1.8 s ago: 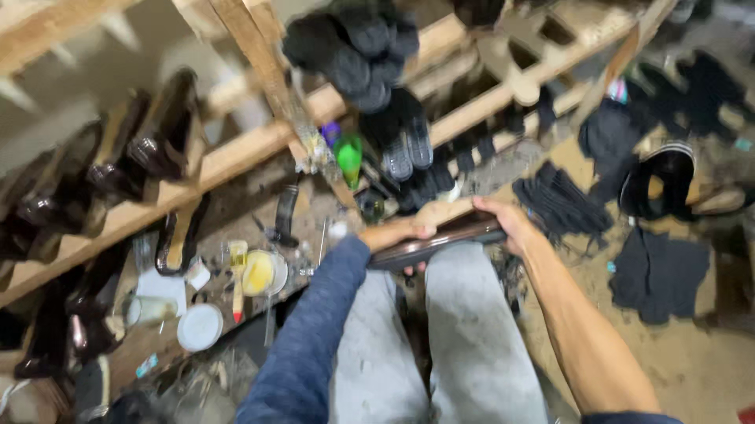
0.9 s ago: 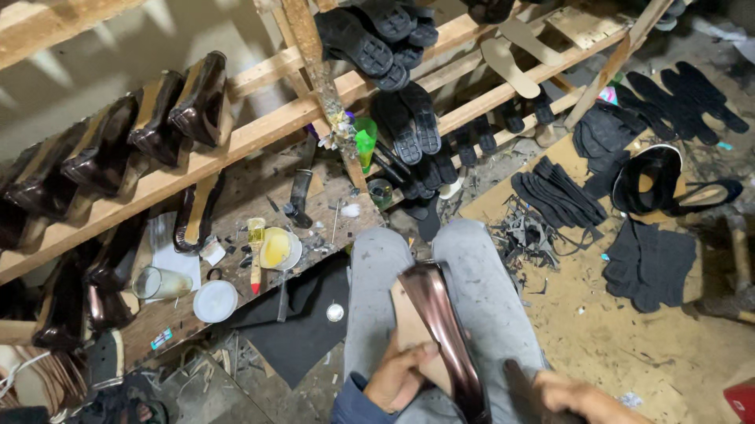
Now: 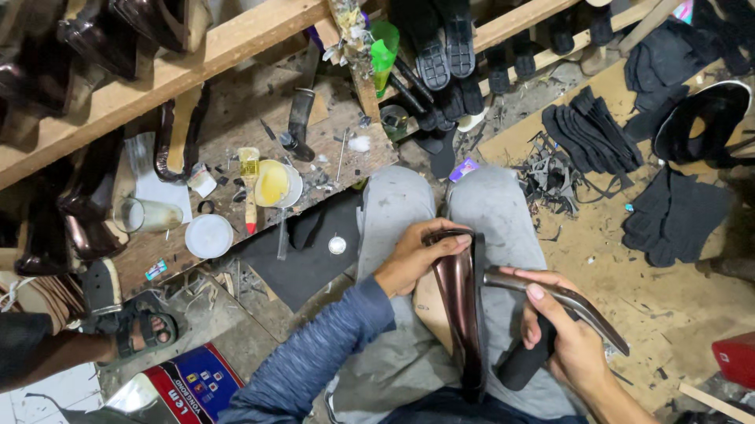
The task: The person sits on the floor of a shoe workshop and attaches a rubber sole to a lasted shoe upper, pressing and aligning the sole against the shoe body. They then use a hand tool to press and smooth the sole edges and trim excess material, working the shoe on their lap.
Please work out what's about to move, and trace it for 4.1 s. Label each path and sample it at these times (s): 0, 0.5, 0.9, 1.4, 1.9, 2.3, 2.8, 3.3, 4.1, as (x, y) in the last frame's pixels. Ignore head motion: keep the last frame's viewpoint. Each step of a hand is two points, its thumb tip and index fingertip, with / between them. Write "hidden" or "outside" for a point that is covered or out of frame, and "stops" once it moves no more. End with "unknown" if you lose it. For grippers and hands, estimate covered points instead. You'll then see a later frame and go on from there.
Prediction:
glossy brown shoe on a wooden last with black sole: (455, 309) (456, 293) (452, 276) (452, 265) (456, 280) (466, 272) (488, 281) (488, 284) (482, 288)
cobbler's hammer with black handle: (552, 312) (543, 279) (542, 270) (569, 260) (559, 228) (586, 285) (590, 326) (599, 326) (614, 329)
left hand: (461, 242)/(469, 235) (460, 234)/(469, 227) (459, 232)/(467, 224) (460, 235)/(469, 226) (460, 223)/(469, 223) (453, 238)/(466, 226) (489, 256)/(490, 250) (490, 286)/(491, 275) (488, 313)/(486, 304)
right hand: (532, 291)/(512, 274) (514, 257)/(496, 252) (525, 253)/(508, 247) (529, 263)/(524, 250) (521, 228)/(510, 222) (579, 275)/(555, 251) (587, 326)/(568, 295) (596, 319)/(563, 293) (575, 327)/(551, 300)

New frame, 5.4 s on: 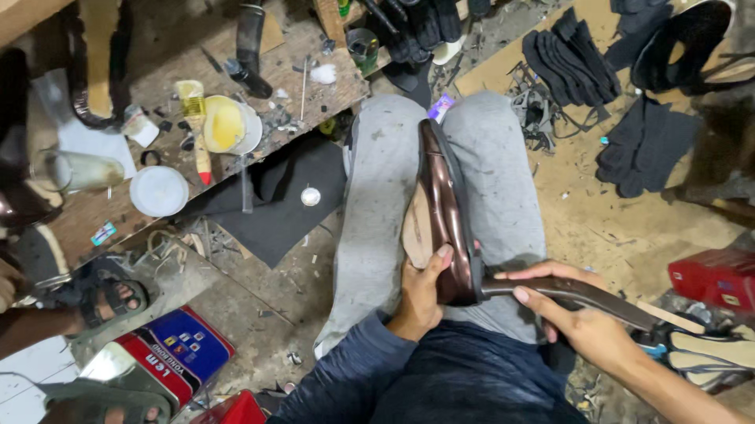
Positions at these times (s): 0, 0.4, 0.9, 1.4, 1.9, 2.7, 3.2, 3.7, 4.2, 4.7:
glossy brown shoe on a wooden last with black sole: (441, 218) (441, 211) (444, 217) (445, 212) (446, 209) (450, 211) (444, 223) (441, 258) (444, 252) (441, 246)
cobbler's hammer with black handle: (569, 302) (556, 284) (561, 222) (541, 233) (537, 206) (537, 142) (535, 174) (527, 230) (554, 209) (546, 207)
left hand: (448, 248)/(447, 228) (449, 245)/(445, 222) (452, 256)/(443, 240) (450, 245)/(445, 219) (455, 237)/(450, 212) (455, 241)/(450, 219) (451, 257)/(438, 227) (428, 149)/(459, 162) (432, 148)/(468, 172) (428, 145)/(464, 167)
right hand: (519, 296)/(516, 287) (519, 272)/(511, 262) (492, 243)/(491, 239) (506, 220)/(497, 212) (509, 190)/(501, 182) (483, 144)/(481, 134) (516, 153)/(492, 157) (517, 216)/(497, 209) (500, 217)/(496, 208) (498, 213)/(491, 204)

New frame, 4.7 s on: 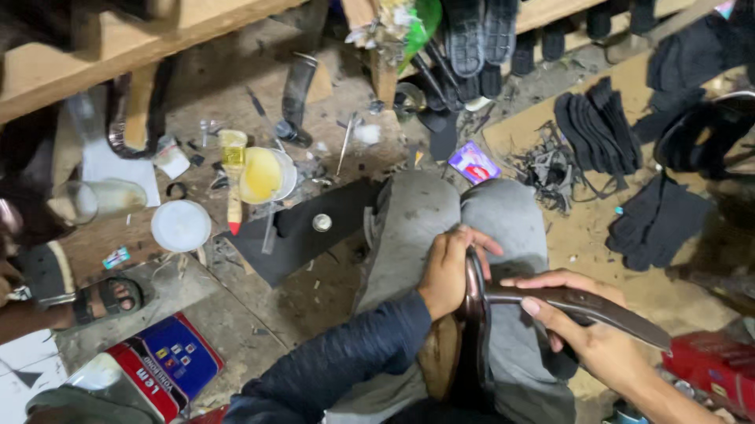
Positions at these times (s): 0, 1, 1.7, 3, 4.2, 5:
glossy brown shoe on a wooden last with black sole: (462, 332) (469, 330) (457, 327) (397, 273) (521, 293) (533, 297)
cobbler's hammer with black handle: (573, 313) (571, 238) (595, 305) (516, 373) (483, 387) (483, 387)
left hand: (463, 226)/(495, 252) (462, 228)/(486, 254) (451, 212)/(486, 238) (265, 178)/(304, 196) (479, 278)/(488, 202) (503, 318)/(515, 242)
right hand: (525, 310)/(516, 293) (502, 257)/(505, 248) (536, 283)/(526, 266) (490, 370)/(468, 351) (556, 332)/(520, 277) (550, 328)/(533, 275)

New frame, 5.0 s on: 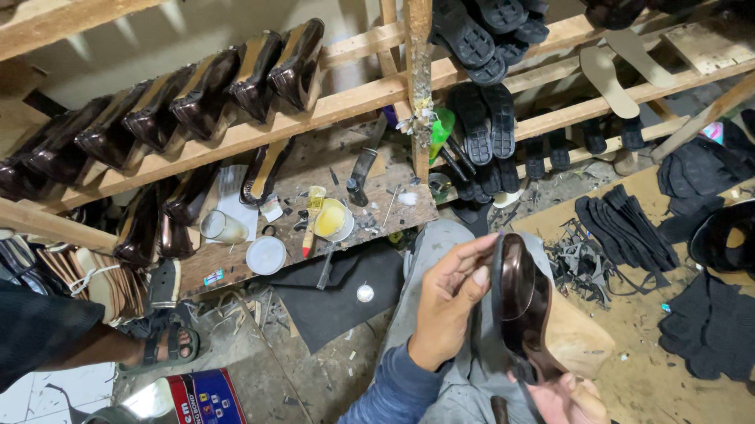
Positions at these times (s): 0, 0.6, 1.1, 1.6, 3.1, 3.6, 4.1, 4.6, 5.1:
glossy brown shoe on a wooden last with black sole: (537, 316) (531, 299) (527, 306) (524, 314) (482, 260) (475, 268) (477, 271) (475, 269) (483, 289)
cobbler's hammer with black handle: (500, 412) (500, 412) (500, 412) hidden (695, 337) (592, 271) (683, 355) (587, 260) (569, 373)
left hand: (487, 275)/(497, 235) (472, 258)/(485, 221) (482, 260)/(484, 218) (514, 295)/(482, 232) (491, 292)/(518, 228) (489, 281)/(514, 231) (490, 289)/(514, 233) (492, 280)/(518, 231) (532, 293)/(517, 255)
right hand: (573, 377)/(553, 329) (555, 375)/(570, 333) (560, 373)/(553, 319) (558, 375)/(520, 327) (605, 317)/(601, 322) (567, 307)/(578, 309) (603, 324)/(590, 335) (566, 301)/(583, 295) (560, 387)/(570, 372)

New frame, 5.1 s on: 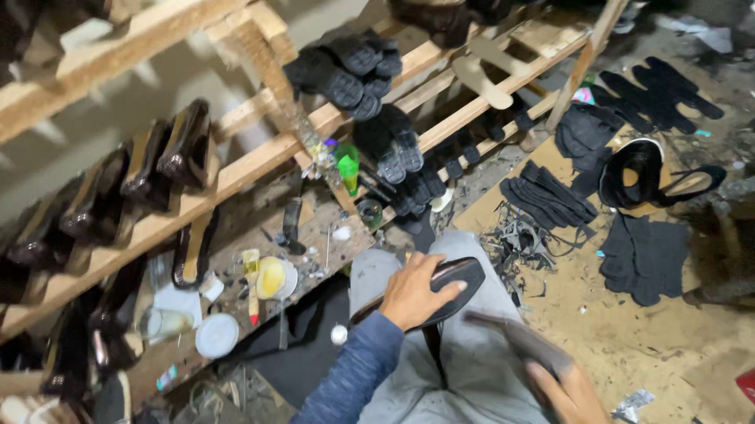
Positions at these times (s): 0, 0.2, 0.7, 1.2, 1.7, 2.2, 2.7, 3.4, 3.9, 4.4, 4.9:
glossy brown shoe on a wooden last with black sole: (422, 297) (420, 301) (411, 288) (407, 292) (431, 274) (439, 251) (437, 257) (445, 260) (455, 268) (448, 278) (452, 276)
cobbler's hammer with black handle: (525, 345) (555, 405) (533, 412) stops
left hand: (462, 285)/(442, 255) (462, 304)/(448, 275) (428, 323)/(416, 281) (442, 329)/(427, 301) (414, 302)/(372, 247) (336, 260)/(361, 238) (339, 266)/(349, 240) (382, 288)/(346, 236) (418, 304)/(366, 245) (408, 287)/(371, 253) (408, 293)/(374, 253)
right hand: (523, 361)/(527, 344) (540, 401)/(542, 388) (439, 313)/(428, 278) (446, 324)/(429, 289) (472, 306)/(467, 263) (517, 271)/(516, 245) (514, 280)/(515, 253) (524, 285)/(527, 251) (534, 260)/(513, 242) (533, 253)/(502, 285) (534, 256)/(509, 264)

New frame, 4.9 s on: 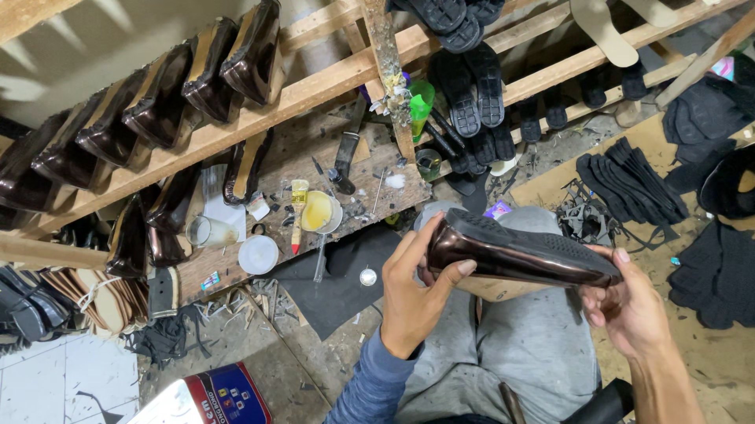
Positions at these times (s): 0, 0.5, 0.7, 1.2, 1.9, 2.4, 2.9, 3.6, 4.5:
glossy brown shoe on a wooden last with black sole: (519, 254) (502, 238) (499, 242) (503, 239) (504, 236) (493, 237) (485, 234) (482, 234) (463, 260)
cobbler's hammer with black handle: (576, 416) (576, 416) (576, 416) (631, 237) (602, 289) (541, 248) (613, 290) (602, 261) hidden
left hand: (471, 265)/(441, 213) (471, 241)/(424, 197) (468, 259)/(422, 203) (473, 255)/(442, 206) (472, 255)/(440, 209) (463, 257)/(431, 210) (450, 256)/(418, 213) (446, 252)/(414, 208) (470, 307)/(431, 236)
right hand: (621, 252)/(583, 253) (580, 263)/(590, 234) (595, 374)/(587, 349) (576, 300)/(588, 269) (529, 290)/(534, 285) (525, 276)/(530, 276) (578, 289)/(576, 289) (577, 287)/(572, 314) (606, 310)/(621, 287)

